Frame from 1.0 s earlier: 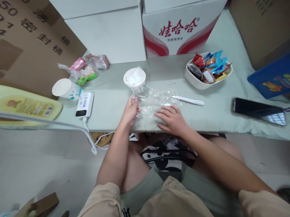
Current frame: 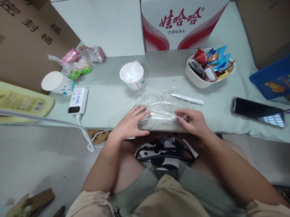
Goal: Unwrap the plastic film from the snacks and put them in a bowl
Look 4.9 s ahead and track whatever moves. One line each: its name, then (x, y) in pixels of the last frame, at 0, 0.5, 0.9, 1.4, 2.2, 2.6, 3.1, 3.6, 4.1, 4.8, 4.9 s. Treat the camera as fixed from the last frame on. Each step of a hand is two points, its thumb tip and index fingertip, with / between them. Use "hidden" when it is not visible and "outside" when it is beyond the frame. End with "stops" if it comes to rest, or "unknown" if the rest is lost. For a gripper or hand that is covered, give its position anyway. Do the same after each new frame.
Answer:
clear plastic film: (160, 108) (158, 110) (163, 110) (161, 107) (155, 109) (156, 101) (154, 106) (158, 119) (161, 125) (158, 125) (157, 117)
left hand: (150, 135)/(151, 115) (145, 134)/(146, 120) (141, 123)/(141, 127) (142, 110)/(135, 104) (130, 95)/(128, 99) (132, 101)/(126, 98) (134, 105)/(133, 97) (138, 108)/(139, 97) (140, 108)/(142, 95) (142, 98)/(138, 89) (141, 95)/(144, 96)
right hand: (177, 117)/(173, 115) (168, 123)/(173, 118) (186, 115)/(182, 115) (188, 101)/(185, 106) (179, 106)/(178, 96) (184, 100)/(181, 98) (176, 106)/(174, 103) (177, 126)/(177, 125) (180, 121)/(179, 110) (155, 116)/(157, 117) (159, 108)/(160, 109)

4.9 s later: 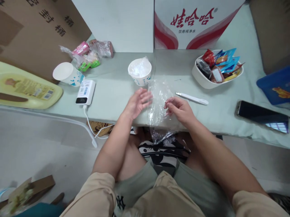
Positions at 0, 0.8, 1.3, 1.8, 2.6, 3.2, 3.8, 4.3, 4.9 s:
clear plastic film: (161, 112) (166, 111) (162, 109) (163, 108) (172, 107) (167, 98) (167, 100) (163, 99) (141, 65)
left hand: (148, 89)/(150, 91) (153, 103)/(155, 101) (158, 103)/(153, 87) (158, 103)/(158, 93) (156, 98)/(157, 102) (157, 101)/(153, 88) (168, 99)/(165, 98) (161, 102)/(155, 98) (141, 71)/(137, 66)
right hand: (165, 103)/(165, 104) (181, 102)/(176, 102) (167, 114)/(164, 114) (170, 104)/(172, 106) (183, 106)/(178, 103) (175, 100)/(179, 95) (173, 101)/(168, 99) (169, 102)/(169, 100) (168, 103)/(165, 104)

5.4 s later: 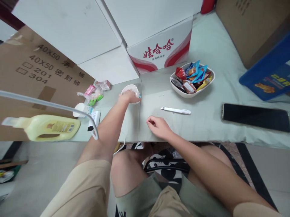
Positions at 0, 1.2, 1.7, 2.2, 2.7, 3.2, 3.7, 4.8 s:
clear plastic film: (98, 93) (98, 93) (93, 92) (81, 82) (151, 119) (151, 117) (148, 117) (144, 111)
green-edged cracker packets: (99, 95) (99, 94) (94, 94) (80, 83) (150, 122) (148, 117) (147, 118) (142, 111)
white utility knife: (176, 110) (176, 110) (176, 110) (176, 110) (176, 110) (176, 110) (176, 110) (149, 115)
right hand: (148, 124)/(147, 125) (146, 131)/(144, 133) (145, 132)/(143, 135) (148, 134)/(145, 134) (153, 123)/(157, 114) (154, 120)/(156, 109) (155, 121)/(150, 116) (152, 120)/(152, 119)

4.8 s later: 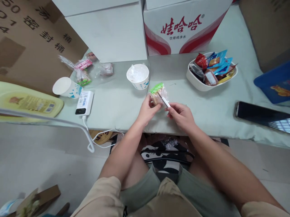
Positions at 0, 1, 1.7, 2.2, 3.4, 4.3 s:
clear plastic film: (159, 96) (160, 105) (162, 103) (168, 114) (145, 101) (152, 97)
green-edged cracker packets: (158, 96) (161, 106) (166, 107) (173, 109) (184, 99) (215, 60)
white utility knife: (165, 102) (192, 101) stops
left hand: (163, 103)/(159, 95) (156, 100)/(151, 96) (161, 100)/(156, 105) (170, 112)/(168, 112) (115, 90)/(122, 92) (138, 86)/(138, 85)
right hand: (168, 107)/(164, 108) (169, 112)/(167, 99) (173, 117)/(173, 120) (168, 129)/(168, 132) (190, 99)/(183, 93) (212, 66)/(216, 56)

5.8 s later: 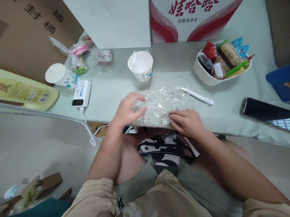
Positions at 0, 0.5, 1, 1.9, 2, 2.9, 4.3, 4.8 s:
clear plastic film: (162, 106) (158, 110) (167, 102) (155, 97) (153, 97) (160, 99) (160, 100) (153, 107)
left hand: (143, 104)/(139, 98) (135, 87)/(132, 82) (151, 110)/(151, 109) (130, 88)/(127, 96) (129, 89)/(127, 96) (139, 92)/(135, 90) (141, 91)/(135, 83) (148, 95)/(142, 86)
right hand: (171, 119)/(170, 121) (175, 125)/(174, 130) (187, 107)/(189, 105) (181, 104)/(189, 89) (180, 102)/(185, 90) (180, 110)/(177, 106) (188, 94)/(185, 90) (156, 108)/(153, 93)

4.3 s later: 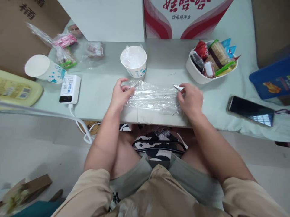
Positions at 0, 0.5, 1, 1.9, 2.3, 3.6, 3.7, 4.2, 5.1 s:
clear plastic film: (153, 98) (146, 105) (148, 86) (153, 107) (153, 102) (157, 99) (157, 97) (153, 96) (130, 55)
left hand: (135, 88)/(128, 80) (141, 93)/(136, 84) (144, 94)/(147, 89) (143, 89)/(142, 95) (144, 97)/(141, 82) (147, 99)/(146, 92) (147, 99)/(144, 86) (150, 99)/(151, 89) (124, 76)/(121, 76)
right hand: (180, 93)/(178, 88) (150, 105)/(146, 91) (150, 92)/(156, 94) (168, 100)/(162, 100) (174, 91)/(172, 87) (165, 98)/(166, 89) (165, 99)/(168, 87) (153, 98)/(158, 97) (130, 66)/(135, 57)

